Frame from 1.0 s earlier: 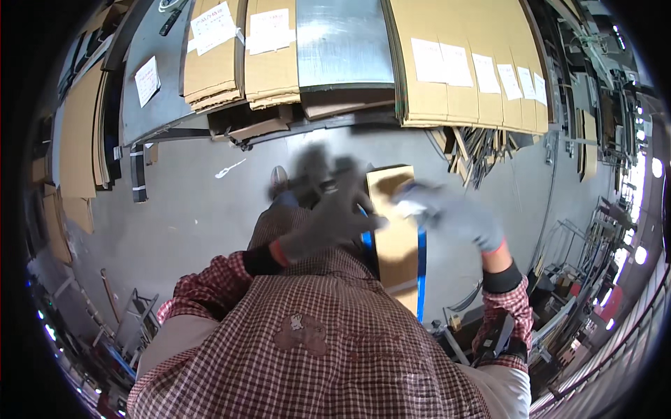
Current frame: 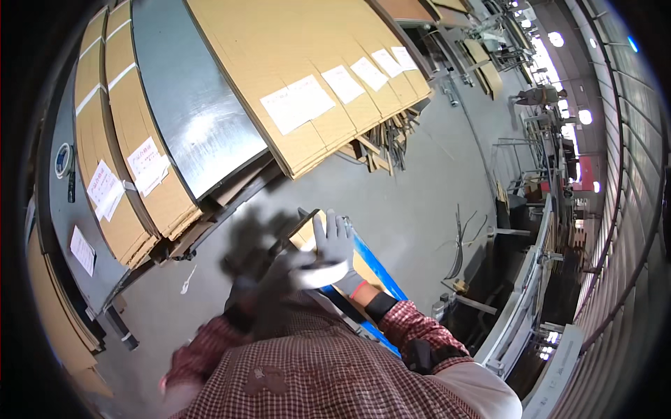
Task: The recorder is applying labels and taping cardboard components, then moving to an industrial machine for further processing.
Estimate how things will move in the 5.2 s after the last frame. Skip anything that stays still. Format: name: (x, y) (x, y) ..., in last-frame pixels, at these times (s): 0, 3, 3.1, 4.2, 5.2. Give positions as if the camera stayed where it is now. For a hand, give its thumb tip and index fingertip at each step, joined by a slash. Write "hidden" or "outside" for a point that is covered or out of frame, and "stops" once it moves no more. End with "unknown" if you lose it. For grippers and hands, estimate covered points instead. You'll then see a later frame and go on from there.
blue-topped metal stand: (377, 281) (455, 300) (460, 299) hidden hidden
long thin metal strip: hidden hidden hidden (479, 81) outside
left hand: (308, 268)/(309, 261) (413, 217)/(409, 213) (420, 209)/(417, 206) (465, 93)/(457, 92) outside
right hand: (308, 253)/(318, 216) (434, 236)/(428, 237) (442, 236)/(436, 239) (496, 112)/(496, 113) outside

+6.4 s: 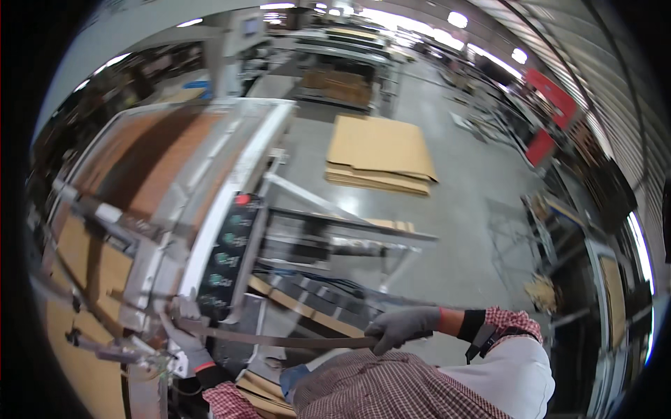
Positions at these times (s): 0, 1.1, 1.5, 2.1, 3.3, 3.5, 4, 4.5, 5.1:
long thin metal strip: (278, 340) (400, 252) (384, 161) (272, 172) hidden hidden hidden hidden hidden
left hand: (170, 314)/(179, 309) (391, 221)/(394, 224) (313, 172)/(322, 169) (304, 161)/(310, 158) (535, 253)/(530, 261) (541, 267)/(542, 271) (557, 224)/(561, 218) (558, 196)/(561, 196) (586, 206)/(585, 210)
right hand: (374, 352)/(374, 350) (498, 306)/(506, 307) (486, 135)/(492, 130) (308, 123)/(300, 117) (546, 320)/(544, 326) (535, 316)/(533, 319) (559, 287)/(558, 289) (588, 196)/(587, 198) (587, 217)/(584, 219)

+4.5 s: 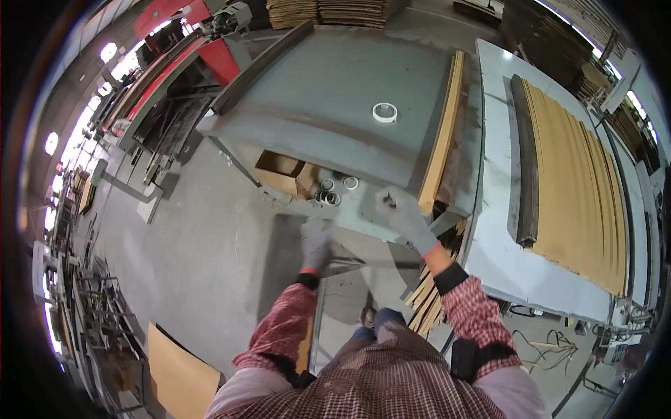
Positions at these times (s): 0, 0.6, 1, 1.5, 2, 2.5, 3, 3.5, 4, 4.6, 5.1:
long bundle of tan strips: (445, 130) (443, 127) (450, 150) (541, 206) (539, 147) stops
white tape roll: (385, 112) (385, 112) (385, 112) (385, 112) (385, 112) (218, 85) hidden hidden hidden hidden hidden
long rusty steel bar: (460, 136) (460, 136) (460, 136) (460, 136) (460, 136) (412, 90) (352, 59) (353, 75) (415, 186) (614, 273) hidden
long steel bar: (259, 66) (259, 66) (259, 66) (259, 66) (259, 66) (259, 66) (259, 64) (316, 94) (395, 182) (601, 262) (645, 296)
left hand: (328, 239)/(330, 223) (390, 170)/(395, 169) (463, 100)/(473, 110) (546, 182)/(536, 178) (374, 116)/(372, 109) (223, 98)/(221, 97) (235, 90)/(236, 90) (319, 134)/(315, 125) (379, 149)/(396, 158) (608, 245)/(612, 268) (656, 259)/(656, 264)
right hand: (384, 201)/(386, 196) (420, 204)/(416, 205) (403, 297)/(430, 304) (519, 333)/(514, 332) (555, 249)/(555, 255) (398, 137)/(410, 138) (353, 93)/(359, 92) (340, 143)/(361, 131) (401, 297)/(430, 270) (516, 393)/(529, 392) (596, 391)/(611, 382)

